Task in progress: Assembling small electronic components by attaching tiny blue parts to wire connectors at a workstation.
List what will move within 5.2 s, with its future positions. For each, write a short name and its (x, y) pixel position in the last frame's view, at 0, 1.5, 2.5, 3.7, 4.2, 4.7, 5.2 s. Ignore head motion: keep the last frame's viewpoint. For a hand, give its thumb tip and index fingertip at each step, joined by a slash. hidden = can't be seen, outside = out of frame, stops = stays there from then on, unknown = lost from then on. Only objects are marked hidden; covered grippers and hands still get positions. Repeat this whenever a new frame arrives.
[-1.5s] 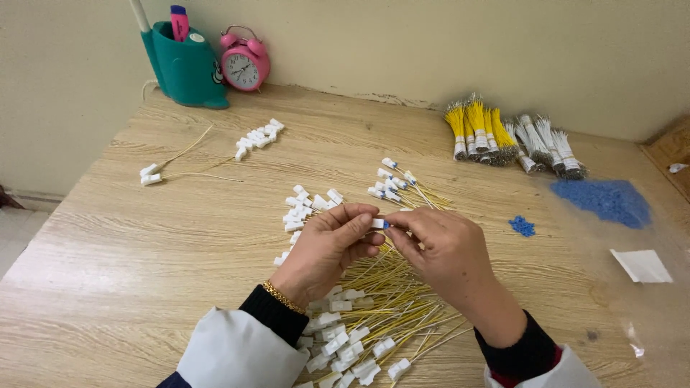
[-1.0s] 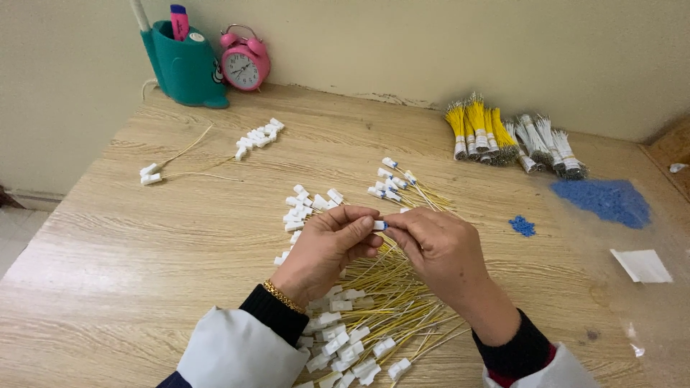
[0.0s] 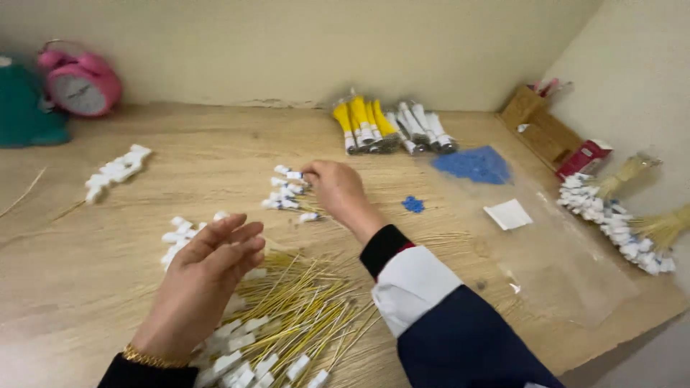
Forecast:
yellow wire with white connector: hidden (271, 246) (269, 250) (268, 248) (269, 248) (269, 251) (270, 212)
tiny blue plastic clip: hidden (276, 245) hidden (273, 248) (273, 249) (274, 251) (278, 209)
left hand: (254, 243)/(248, 220) (269, 244)/(278, 242) (276, 250)/(281, 251) (260, 245)/(269, 234) (262, 245)/(267, 240) (266, 248)/(267, 248) (260, 240)/(252, 212)
right hand: (306, 175)/(300, 173) (275, 252)/(270, 241) (273, 256)/(261, 247) (275, 250)/(270, 246) (274, 248)/(266, 247) (272, 251)/(261, 253) (284, 213)/(280, 209)

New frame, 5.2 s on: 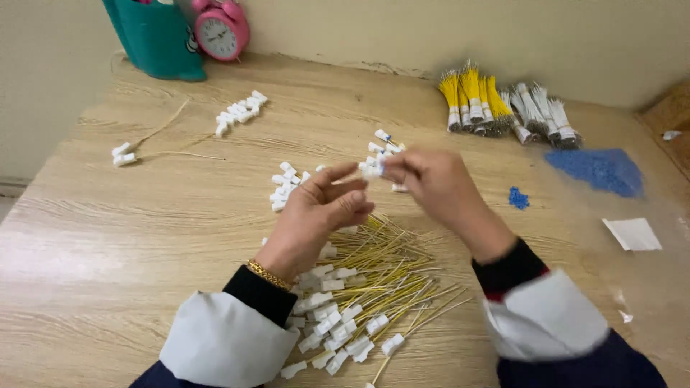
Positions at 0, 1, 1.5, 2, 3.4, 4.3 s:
yellow wire with white connector: (392, 344) (396, 341) (404, 204) (385, 196) (360, 195) (368, 196)
yellow wire with white connector: hidden (353, 374) (347, 209) hidden hidden (348, 245)
left hand: (365, 194)/(357, 167) (357, 194)/(364, 184) (336, 170)/(374, 180) (374, 202)/(373, 202) (361, 199)/(365, 193) (362, 193)/(369, 192)
right hand: (387, 175)/(383, 169) (400, 342)/(402, 333) (411, 217)/(412, 213) (390, 209)/(389, 203) (507, 167)/(510, 172) (369, 204)/(379, 193)

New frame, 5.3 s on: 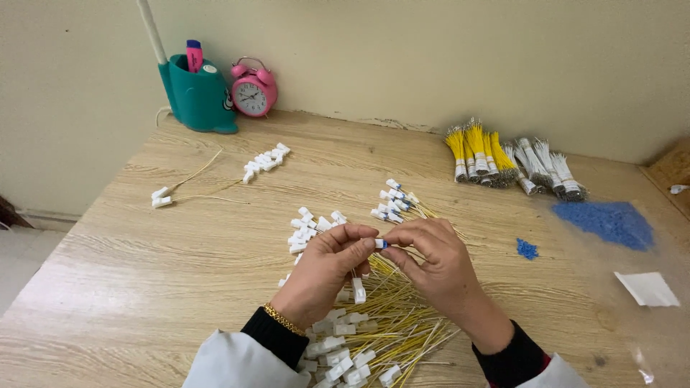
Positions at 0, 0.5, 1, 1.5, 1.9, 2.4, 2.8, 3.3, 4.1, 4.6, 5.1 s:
yellow wire with white connector: (379, 244) (380, 248) (381, 252) (400, 203) hidden hidden hidden hidden hidden hidden hidden
yellow wire with white connector: (359, 291) (358, 292) (360, 295) (353, 260) (358, 265) (388, 247) (384, 246) (375, 236) (365, 229) (364, 233) (367, 237)
tiny blue plastic clip: (385, 244) (386, 248) (383, 252) (408, 201) hidden hidden hidden hidden hidden hidden hidden
tiny blue plastic clip: hidden hidden hidden hidden hidden hidden hidden hidden hidden (399, 251) (401, 237)
left hand: (372, 242)/(375, 238) (376, 248)/(376, 245) (379, 252)/(379, 249) (347, 234)/(354, 211) (358, 232)/(365, 217) (382, 252)/(382, 218) (381, 256)/(384, 245) (373, 244)/(373, 235) (364, 237)/(365, 228) (367, 237)/(368, 231) (374, 247)/(371, 231)
right hand: (382, 254)/(385, 242) (384, 255)/(384, 247) (381, 257)/(380, 252) (409, 210)/(407, 205) (366, 271)/(363, 268) (385, 241)/(389, 253) (389, 240)/(389, 247) (437, 232)/(434, 218) (540, 213)/(541, 218) (401, 262)/(391, 244) (395, 248)/(398, 232)

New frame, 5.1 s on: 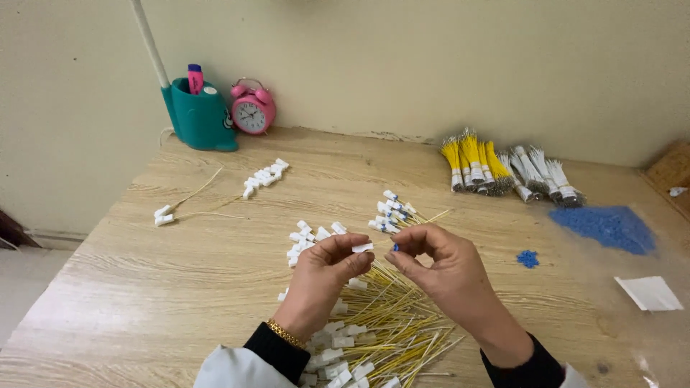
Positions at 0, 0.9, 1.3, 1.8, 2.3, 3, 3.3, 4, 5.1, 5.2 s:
yellow wire with white connector: (363, 248) (376, 258) (373, 265) (376, 262) (377, 262) (379, 266) (379, 267) (392, 217) hidden hidden
tiny blue plastic clip: (396, 248) (382, 259) (378, 266) (380, 263) (384, 262) (385, 266) (382, 267) hidden hidden hidden
left hand: (370, 258)/(368, 242) (373, 258)/(372, 251) (374, 267)/(370, 258) (375, 265)/(371, 256) (368, 261)/(376, 255) (373, 265)/(374, 263) (373, 267)/(375, 264) (341, 233)/(342, 216) (368, 250)/(367, 239) (370, 258)/(368, 247)
right hand: (391, 259)/(393, 243) (376, 268)/(377, 252) (373, 276)/(373, 257) (375, 273)/(380, 259) (377, 274)/(384, 261) (378, 276)/(385, 266) (376, 277)/(385, 270) (396, 226)/(403, 217) (374, 271)/(375, 258) (370, 269)/(374, 257)

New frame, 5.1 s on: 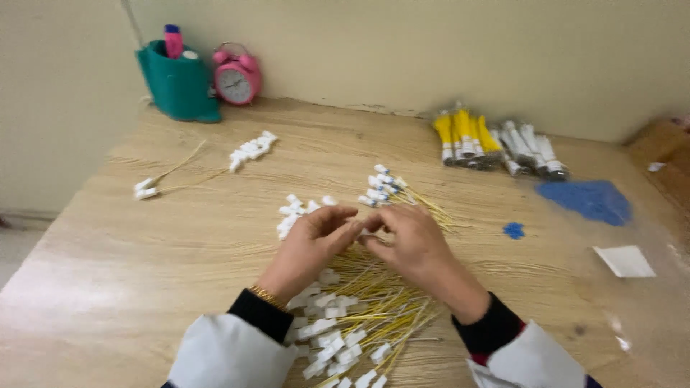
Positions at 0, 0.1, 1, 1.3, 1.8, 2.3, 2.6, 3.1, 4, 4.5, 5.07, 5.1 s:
yellow wire with white connector: (364, 230) (355, 228) (338, 206) (341, 208) (351, 217) (358, 220) (361, 224) (350, 228) (343, 223) (357, 220) stops
left hand: (358, 223)/(357, 213) (360, 231)/(358, 220) (327, 205)/(334, 201) (334, 209)/(340, 203) (343, 212)/(347, 205) (352, 214)/(354, 211) (357, 221)/(356, 214) (363, 231)/(357, 224) (356, 227)/(350, 220) (345, 212)/(355, 210) (348, 216)/(354, 217) (348, 217)/(354, 217)
right hand: (364, 243)/(365, 230) (360, 241)/(364, 230) (496, 228)/(503, 229) (500, 226)/(505, 234) (450, 222)/(453, 209) (366, 225)/(368, 215) (362, 231)/(367, 223) (365, 225)/(359, 195) (359, 236)/(360, 221) (366, 230)/(366, 220) stops

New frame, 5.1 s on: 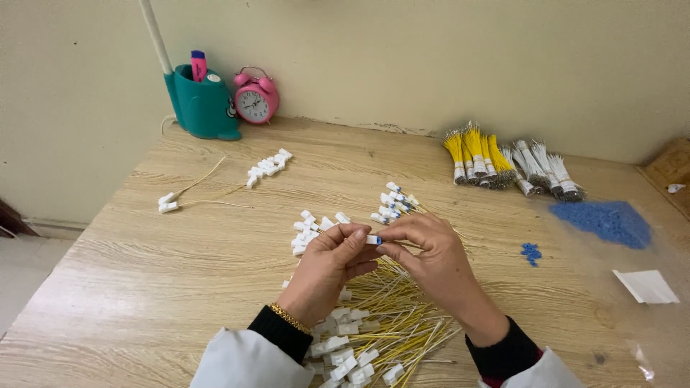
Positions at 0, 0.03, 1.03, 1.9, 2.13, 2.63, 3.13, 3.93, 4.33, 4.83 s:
yellow wire with white connector: (373, 239) (373, 239) (373, 238) (373, 242) (373, 241) (395, 199) hidden hidden hidden hidden
yellow wire with white connector: hidden hidden hidden hidden hidden hidden (354, 264) (351, 222) (365, 234) (352, 221)
left hand: (363, 232)/(368, 232) (363, 233)/(368, 232) (363, 235)/(370, 228) (367, 235)/(372, 230) (368, 236)/(371, 230) (331, 221)/(332, 203) (342, 230)/(346, 211) (342, 225)/(348, 223) (358, 242)/(365, 232) (347, 222)/(348, 212)
right hand: (378, 248)/(377, 237) (379, 248)/(377, 237) (381, 248)/(378, 236) (378, 246)/(375, 242) (377, 243)/(374, 241) (405, 217)/(402, 204) (369, 270)/(370, 267) (424, 238)/(420, 236) (541, 255)/(534, 253) (522, 249)/(523, 247)

